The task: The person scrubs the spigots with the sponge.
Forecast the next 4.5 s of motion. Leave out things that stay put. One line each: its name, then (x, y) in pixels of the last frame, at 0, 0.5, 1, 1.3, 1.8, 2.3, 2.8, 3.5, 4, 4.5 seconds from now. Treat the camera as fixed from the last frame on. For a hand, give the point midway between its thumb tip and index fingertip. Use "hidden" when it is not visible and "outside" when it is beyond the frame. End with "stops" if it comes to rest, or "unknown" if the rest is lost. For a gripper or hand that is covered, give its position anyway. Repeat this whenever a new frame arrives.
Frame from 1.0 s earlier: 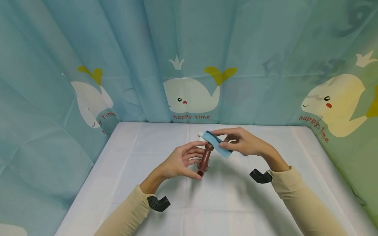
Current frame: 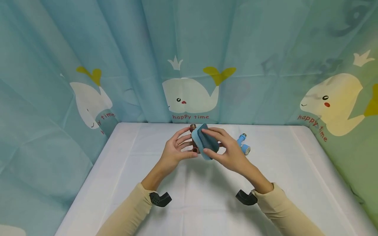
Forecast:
brown spigot: (193, 138) (191, 134) (192, 136) (191, 136) (190, 133) (193, 137) (197, 141) (203, 154) (199, 150) (194, 137)
blue sponge: (205, 141) (205, 143) (208, 141) (209, 142) (204, 145) (209, 141) (210, 140) (215, 137) (210, 138) (207, 150)
left hand: (194, 140) (191, 137) (191, 135) (190, 135) (189, 134) (192, 138) (196, 142) (202, 156) (199, 148) (196, 141)
right hand: (204, 142) (203, 143) (204, 142) (204, 144) (204, 145) (205, 142) (207, 139) (213, 135) (210, 140) (205, 149)

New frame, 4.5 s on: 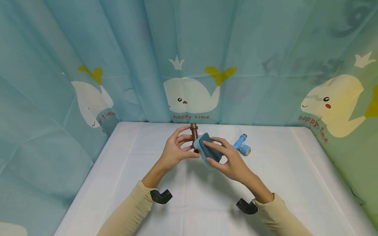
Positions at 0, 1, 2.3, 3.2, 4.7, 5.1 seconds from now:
brown spigot: (194, 136) (195, 142) (196, 146) (191, 138) (197, 148) (196, 145)
blue sponge: (208, 150) (217, 150) (221, 154) (202, 149) (212, 151) (211, 147)
left hand: (196, 141) (196, 143) (192, 142) (192, 140) (194, 149) (193, 146)
right hand: (206, 149) (216, 150) (219, 153) (203, 149) (208, 147) (213, 141)

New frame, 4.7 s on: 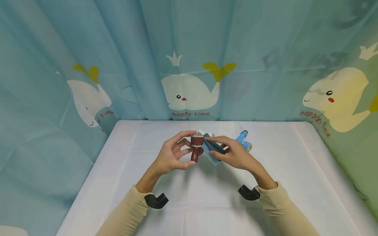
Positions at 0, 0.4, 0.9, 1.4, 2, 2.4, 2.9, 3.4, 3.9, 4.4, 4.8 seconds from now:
brown spigot: (197, 147) (196, 144) (191, 133) (190, 135) (191, 140) (191, 143) (191, 140) (194, 143) stops
blue sponge: (213, 149) (211, 145) (204, 136) (206, 136) (209, 141) (210, 147) (206, 151) (209, 140) (209, 137) (208, 135) (207, 138)
left hand: (194, 147) (193, 144) (191, 133) (188, 134) (192, 139) (194, 143) stops
right hand: (208, 145) (213, 139) (206, 137) (204, 138) (205, 147) (206, 152) (206, 152) (207, 139) stops

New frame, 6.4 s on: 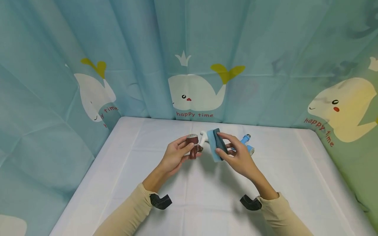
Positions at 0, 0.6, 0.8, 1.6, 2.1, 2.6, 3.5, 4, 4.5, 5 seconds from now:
blue sponge: (217, 144) (219, 146) (219, 146) (211, 146) (210, 147) (207, 148) (212, 142) (211, 144) (210, 143) (207, 144)
left hand: (192, 139) (192, 142) (192, 141) (195, 145) (197, 146) (197, 146) (196, 139) (194, 141) stops
right hand: (217, 142) (219, 145) (220, 145) (208, 151) (207, 153) (208, 154) (211, 145) (208, 147) (206, 150) (205, 148)

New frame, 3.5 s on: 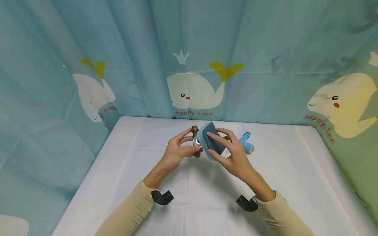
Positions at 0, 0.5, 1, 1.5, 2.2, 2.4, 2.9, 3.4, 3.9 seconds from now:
brown spigot: (196, 141) (193, 143) (193, 145) (192, 146) (193, 149) (192, 148) (194, 146) (197, 149) (194, 145)
blue sponge: (211, 140) (211, 142) (209, 141) (206, 142) (206, 142) (206, 142) (218, 139) (225, 141) (225, 142)
left hand: (195, 137) (194, 140) (194, 142) (194, 143) (195, 143) (194, 143) (192, 142) (192, 142) (187, 139)
right hand: (210, 143) (208, 146) (205, 148) (204, 147) (204, 146) (204, 146) (215, 143) (222, 144) (222, 144)

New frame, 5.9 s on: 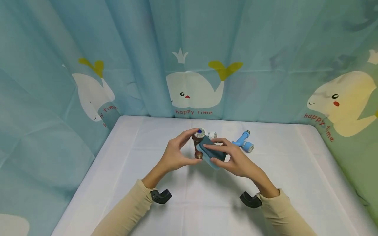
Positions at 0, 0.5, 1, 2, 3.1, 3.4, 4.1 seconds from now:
brown spigot: (197, 144) (197, 145) (196, 144) (200, 152) (198, 151) (196, 154) (179, 135)
blue sponge: (211, 152) (212, 150) (209, 155) (215, 145) (209, 136) (211, 141) (251, 141)
left hand: (200, 145) (201, 145) (198, 146) (201, 152) (200, 147) (199, 151) (183, 134)
right hand: (209, 153) (207, 152) (207, 155) (210, 145) (208, 141) (210, 142) (249, 138)

